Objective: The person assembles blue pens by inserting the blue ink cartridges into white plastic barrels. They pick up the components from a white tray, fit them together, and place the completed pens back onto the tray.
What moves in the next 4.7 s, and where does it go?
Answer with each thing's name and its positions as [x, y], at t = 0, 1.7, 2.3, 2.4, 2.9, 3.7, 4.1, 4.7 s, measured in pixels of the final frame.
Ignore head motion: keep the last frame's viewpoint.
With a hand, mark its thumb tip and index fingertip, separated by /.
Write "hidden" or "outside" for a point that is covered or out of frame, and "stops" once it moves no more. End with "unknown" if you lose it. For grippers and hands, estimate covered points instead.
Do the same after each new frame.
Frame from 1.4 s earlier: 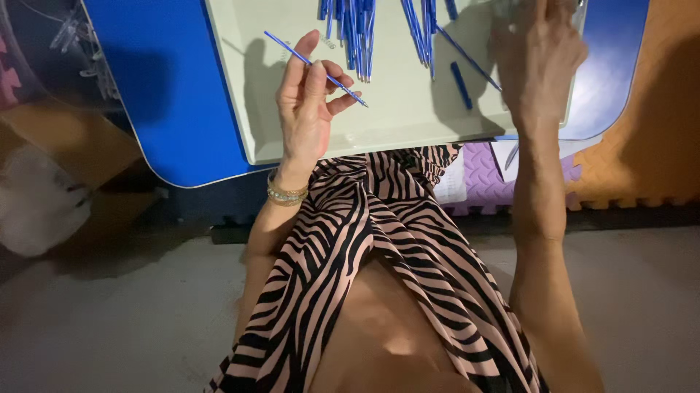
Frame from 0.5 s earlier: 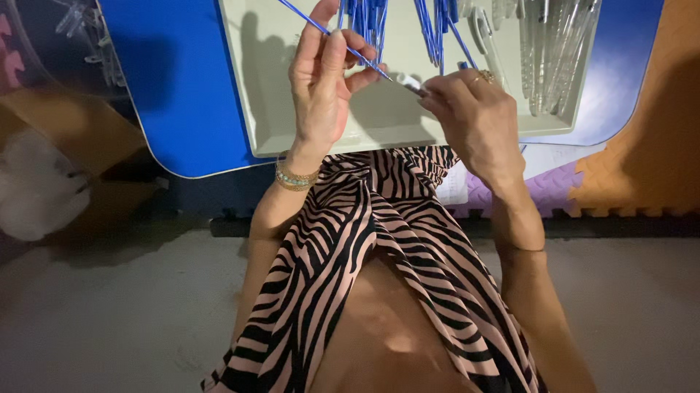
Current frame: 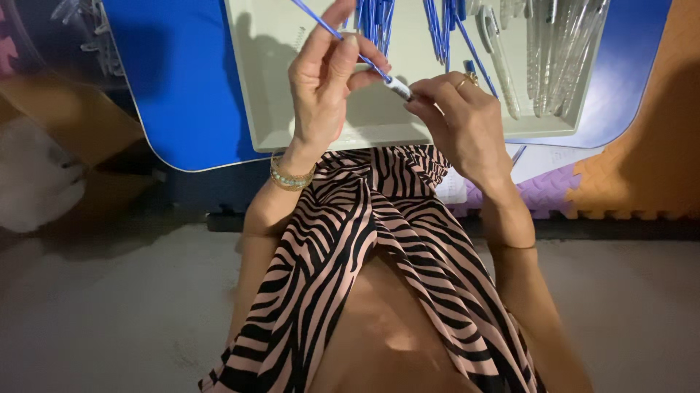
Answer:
clear pen barrel with white clip: [427, 107] [330, 89] [356, 99] [357, 100] [365, 107] [375, 117] [375, 118] [382, 121]
blue pen plunger: hidden hidden [420, 31] [416, 42] [417, 72] [441, 47] [434, 54] [418, 67]
left hand: [352, 48]/[351, 5] [335, 65]/[337, 28] [371, 77]/[384, 43] [372, 79]/[385, 44] [383, 94]/[400, 67] [390, 103]/[409, 80] [389, 103]/[410, 77] [392, 101]/[412, 83]
right hand: [410, 102]/[416, 88] [447, 25]/outside [422, 54]/[412, 36] [423, 63]/[415, 43] [432, 68]/[429, 58] [429, 53]/[452, 5] [424, 54]/[450, 21] [405, 75]/[424, 47]

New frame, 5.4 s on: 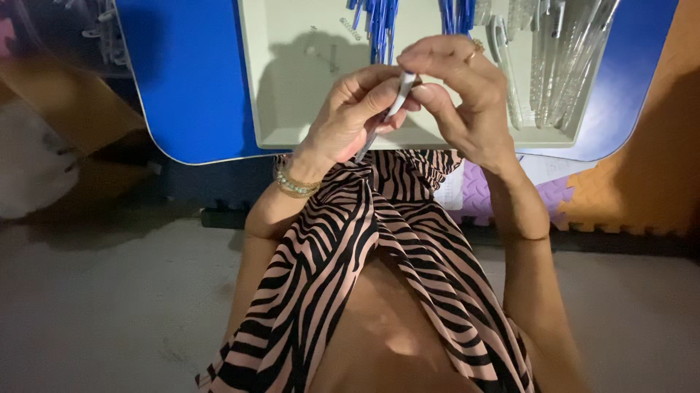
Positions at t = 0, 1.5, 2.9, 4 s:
clear pen barrel with white clip: [507, 72] [504, 57] [409, 88] hidden
blue ink cartridge: hidden [476, 52] [478, 62] [266, 51]
left hand: [393, 93]/[412, 80] outside [411, 82]/[406, 66] [257, 51]/[260, 29]
right hand: [420, 87]/[408, 58] [491, 75]/[502, 64] [484, 80]/[487, 55] [364, 45]/[363, 43]

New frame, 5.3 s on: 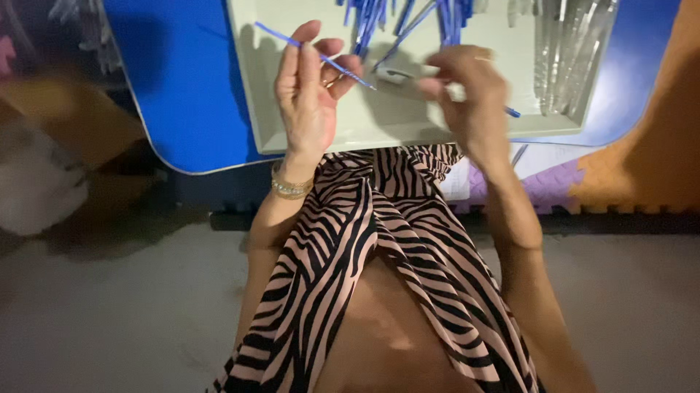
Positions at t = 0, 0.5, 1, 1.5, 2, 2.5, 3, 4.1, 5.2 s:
clear pen barrel with white clip: [418, 80] [418, 80] [434, 99] [450, 89] [425, 97] [396, 89] [353, 88] [391, 93] [394, 112]
blue ink cartridge: [315, 56] [324, 51] [315, 43] [310, 36] [322, 39] hidden hidden hidden hidden
blue pen plunger: [505, 108] [505, 108] [505, 108] [505, 108] [505, 108] [505, 108] hidden [447, 65] [476, 55]
small metal spring: [365, 84] [373, 83] [370, 69] [368, 67] [374, 68] hidden hidden hidden hidden
left hand: [311, 53]/[319, 26] [323, 47]/[326, 20] [317, 44]/[320, 9] [316, 41]/[314, 8] [331, 43]/[331, 13] [396, 84]/[391, 44] [350, 76]/[328, 25] [409, 89]/[411, 52] [408, 104]/[426, 77]
right hand: [414, 85]/[428, 63] [458, 88]/[455, 87] [432, 99]/[440, 91] [446, 93]/[450, 83] [425, 100]/[428, 91] [408, 104]/[404, 87] [474, 72]/[480, 70] [444, 62]/[458, 43] [466, 56]/[496, 16]

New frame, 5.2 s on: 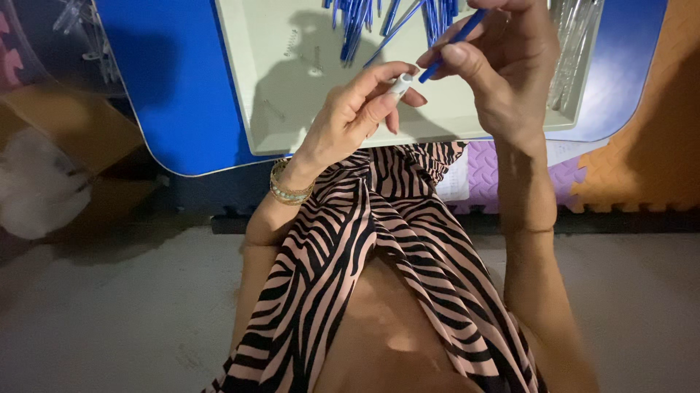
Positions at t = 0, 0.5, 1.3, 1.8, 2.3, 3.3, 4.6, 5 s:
blue pen plunger: [453, 45] [441, 51] [424, 70] hidden hidden [421, 80] [427, 74] [424, 73]
left hand: [394, 99]/[412, 72] [399, 107]/[411, 68] [400, 108]/[412, 65] [402, 103]/[401, 78] [411, 124]/[406, 84] [400, 116]/[409, 80] [406, 108]/[403, 73] [404, 106]/[399, 75]
right hand: [446, 48]/[473, 7] [436, 50]/[468, 11] [426, 67]/[433, 53] [416, 83]/[410, 75] [415, 89]/[428, 86] [430, 74]/[422, 68] [435, 58]/[441, 67] [435, 61]/[436, 66]

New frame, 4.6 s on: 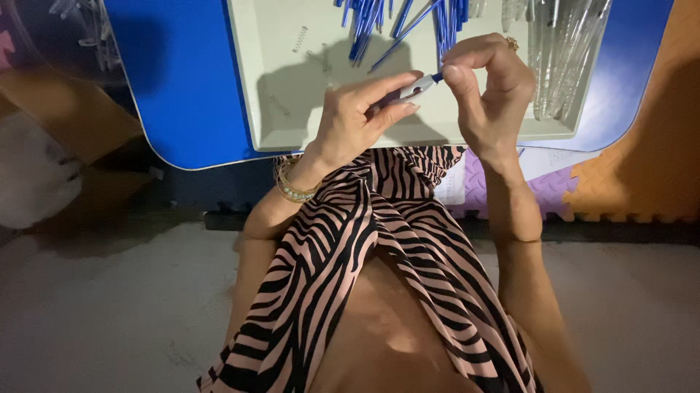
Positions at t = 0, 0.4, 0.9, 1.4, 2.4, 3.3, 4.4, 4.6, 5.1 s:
clear pen barrel with white clip: [389, 102] [390, 103] [392, 107] [391, 109] [394, 108] [401, 114] [402, 111] [405, 110] [393, 97]
blue pen plunger: [437, 77] [434, 77] [430, 80] [445, 77] [439, 72] [442, 80] [442, 76] [447, 73] [432, 52]
left hand: [412, 110]/[412, 76] [410, 109]/[407, 78] [411, 115]/[411, 81] [408, 113]/[417, 77] [416, 116]/[428, 86] [410, 107]/[432, 103] [421, 112]/[431, 87] [422, 111]/[432, 84] [402, 101]/[415, 73]
right hand: [447, 62]/[451, 71] [447, 65]/[446, 70] [442, 78]/[432, 78] [468, 68]/[454, 65] [442, 69]/[444, 67] [447, 75]/[437, 71] [441, 73]/[452, 74] [454, 73]/[452, 73] [456, 59]/[443, 36]

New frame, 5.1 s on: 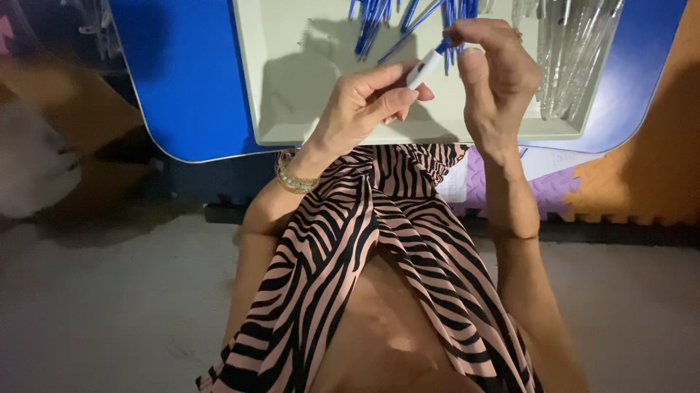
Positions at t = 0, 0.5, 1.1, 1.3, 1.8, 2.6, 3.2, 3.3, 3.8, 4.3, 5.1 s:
blue pen plunger: [444, 46] [433, 54] hidden hidden hidden hidden hidden hidden hidden hidden hidden
blue ink cartridge: [409, 34] [409, 34] [409, 34] [409, 34] [409, 34] [378, 48] [250, 23] [258, 26] [285, 26] [294, 31] [300, 37]
small metal spring: [330, 48] [330, 48] [330, 48] [330, 48] [330, 48] hidden hidden hidden [348, 62] [349, 64] [357, 69]
left hand: [411, 96]/[425, 67] [405, 94]/[426, 84] [231, 61]/[244, 38] [176, 42]/[183, 19] outside [378, 72]/[378, 71] [268, 32]/[269, 21] [275, 34]/[279, 26] [292, 31]/[297, 15] [300, 34]/[303, 18] [342, 58]/[323, 34]
right hand: [469, 54]/[455, 29] [445, 74]/[436, 54] [470, 44]/[469, 28] [457, 45]/[461, 34] [511, 60]/[530, 45] [379, 56]/[384, 45] [347, 53]/[350, 49] [347, 50]/[349, 50] [355, 67]/[348, 62] [359, 69]/[354, 64] [356, 75]/[358, 61]

